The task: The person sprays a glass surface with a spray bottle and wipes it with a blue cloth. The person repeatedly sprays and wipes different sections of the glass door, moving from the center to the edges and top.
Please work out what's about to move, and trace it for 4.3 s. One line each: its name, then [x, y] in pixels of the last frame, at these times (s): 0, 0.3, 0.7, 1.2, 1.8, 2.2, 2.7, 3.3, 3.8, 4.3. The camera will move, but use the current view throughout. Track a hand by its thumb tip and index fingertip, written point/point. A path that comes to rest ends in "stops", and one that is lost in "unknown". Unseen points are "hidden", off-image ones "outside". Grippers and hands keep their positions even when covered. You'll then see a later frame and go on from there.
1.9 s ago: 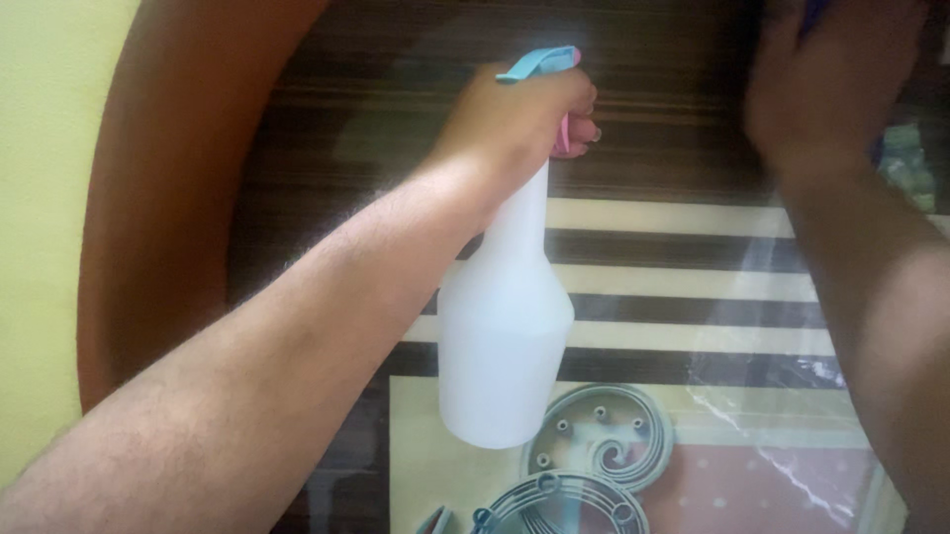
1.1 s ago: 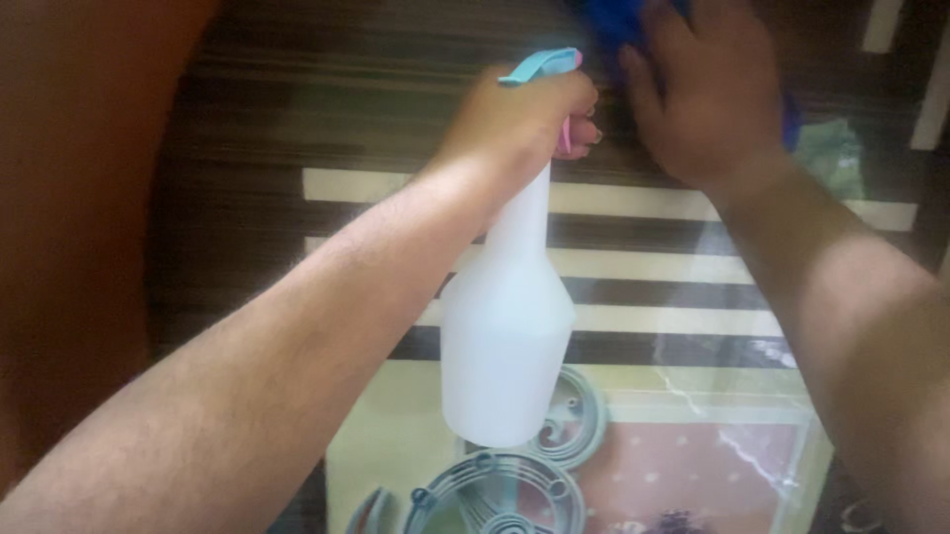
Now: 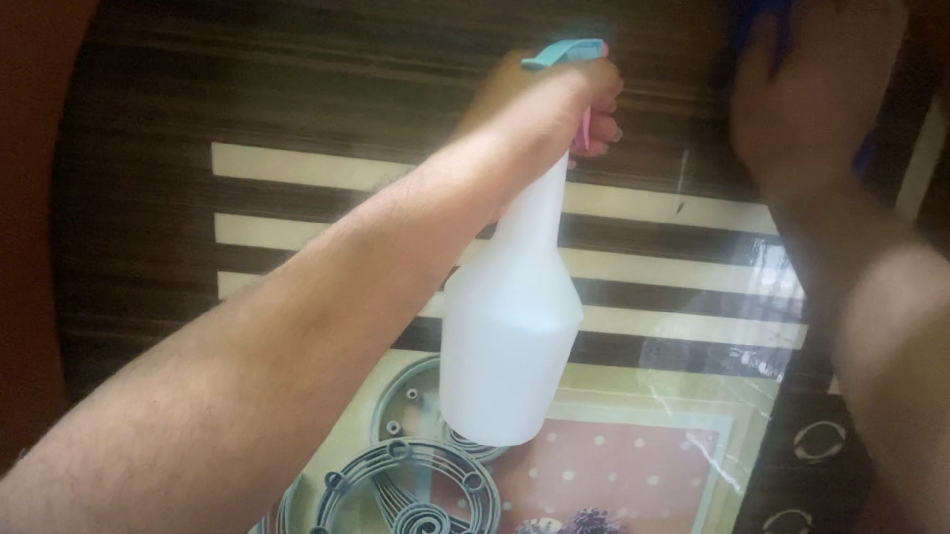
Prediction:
white spray bottle with blue and pink trigger: [517, 277] [500, 273] [496, 275] [515, 298] [540, 321] [551, 334] [541, 341] [525, 345] [513, 347] [496, 345]
blue cloth: [772, 30] [766, 21] [712, 22] [758, 34] [866, 62] [883, 81] [871, 91] [759, 76] [721, 86] [783, 88]
left hand: [609, 79]/[611, 97] [594, 79]/[596, 100] [599, 79]/[599, 94] [620, 99]/[623, 124] [658, 125]/[659, 155] [667, 160]/[654, 194] [645, 169]/[636, 194] [621, 177]/[619, 154] [603, 172]/[600, 143] [572, 176]/[564, 213]
right hand: [778, 52]/[794, 7] [762, 48]/outside [688, 47]/outside [719, 77]/[745, 25] [832, 105]/[871, 59] [840, 136]/[879, 86] [818, 135]/[866, 101] [708, 125]/[740, 73] [682, 154]/[694, 99] [736, 135]/[771, 92]

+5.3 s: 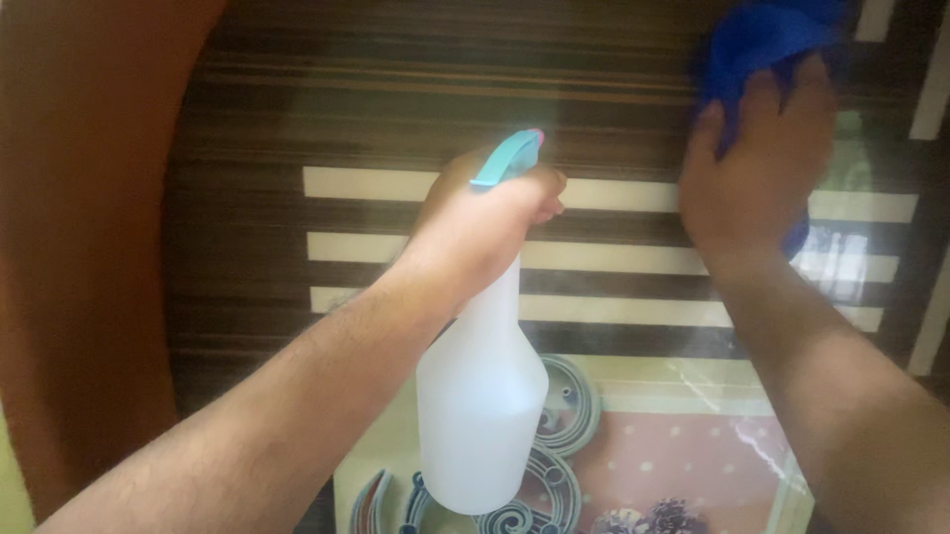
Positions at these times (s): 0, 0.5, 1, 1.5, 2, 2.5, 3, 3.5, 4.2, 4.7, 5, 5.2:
white spray bottle with blue and pink trigger: [484, 349] [434, 359] [392, 372] [369, 385] [333, 400] [321, 414] [298, 426] [291, 463] [288, 508] [265, 519] [249, 525] [244, 525]
blue cloth: [769, 71] [659, 72] [589, 84] [635, 76] [607, 70] [515, 84] [421, 125] [499, 123] [598, 122] [536, 139] [462, 158] [431, 164]
left hand: [553, 182]/[554, 199] [496, 193]/[502, 195] [456, 203]/[467, 225] [422, 205]/[429, 179] [389, 220]/[412, 220] [381, 235]/[402, 233] [359, 235]/[380, 202] [362, 281]/[387, 301] [346, 337]/[361, 352] [338, 345]/[354, 359] [316, 350]/[341, 359] [313, 348]/[336, 362]
right hand: [716, 115]/[760, 80] [618, 129]/[641, 81] [561, 145]/[575, 101] [601, 128]/[628, 85] [572, 125]/[595, 85] [483, 148]/[494, 101] [401, 203]/[393, 156] [477, 185]/[479, 148] [571, 189]/[584, 145] [502, 202]/[519, 165] [436, 222]/[439, 180] [408, 230]/[405, 187]

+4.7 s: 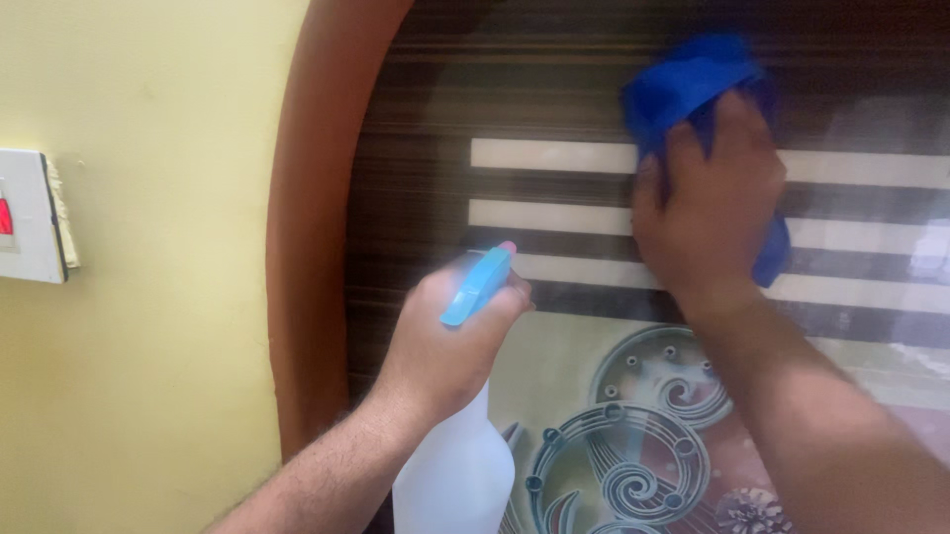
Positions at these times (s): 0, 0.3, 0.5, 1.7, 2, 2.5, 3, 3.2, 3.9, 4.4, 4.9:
white spray bottle with blue and pink trigger: [457, 435] [445, 438] [440, 438] [433, 435] [421, 438] [408, 431] [398, 439] [392, 441] [385, 447] [398, 454] [442, 456]
blue cloth: [698, 104] [620, 124] [589, 131] [641, 120] [666, 114] [641, 116] [577, 122] [544, 130] [461, 204] [506, 202] [615, 169]
left hand: [518, 292]/[521, 308] [499, 295]/[509, 307] [495, 293]/[505, 310] [488, 298]/[498, 307] [475, 307]/[481, 311] [451, 292]/[466, 299] [440, 306]/[453, 310] [438, 308]/[454, 313] [431, 307]/[447, 315] [449, 315]/[461, 323] [495, 319]/[509, 330]
right hand: [652, 169]/[675, 131] [585, 188]/[594, 147] [559, 195]/[562, 153] [620, 185]/[622, 142] [629, 178]/[645, 137] [608, 183]/[619, 140] [551, 184]/[558, 141] [521, 202]/[522, 156] [442, 272]/[439, 232] [500, 271]/[485, 230] [596, 233]/[594, 202]

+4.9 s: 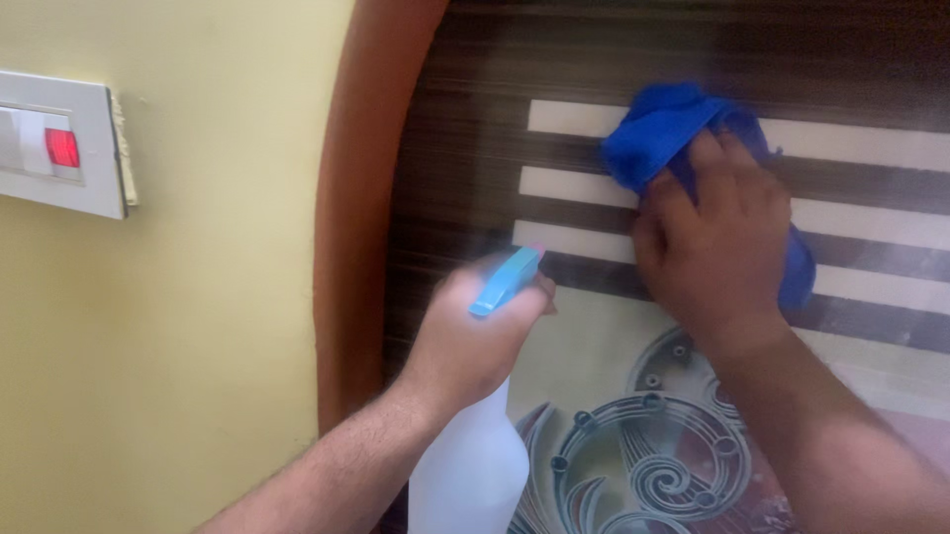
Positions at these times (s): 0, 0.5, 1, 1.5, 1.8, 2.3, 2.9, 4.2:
white spray bottle with blue and pink trigger: [472, 429] [526, 429] [573, 433] [628, 442] [651, 440] [672, 443] [661, 448] [680, 454]
blue cloth: [683, 144] [784, 134] [863, 133] [936, 133] outside outside [906, 136] outside
left hand: [538, 296]/[551, 308] [601, 292]/[607, 306] [642, 298]/[650, 302] [705, 291]/[689, 323] [740, 299]/[730, 308] [751, 301]/[746, 308] [741, 310]/[741, 312] [762, 324]/[760, 317]
right hand: [652, 214]/[654, 180] [737, 197]/[750, 157] [808, 203]/[826, 156] [872, 214]/[902, 169] [920, 222]/[947, 172] outside [832, 209]/[862, 168] [909, 243]/[935, 199]

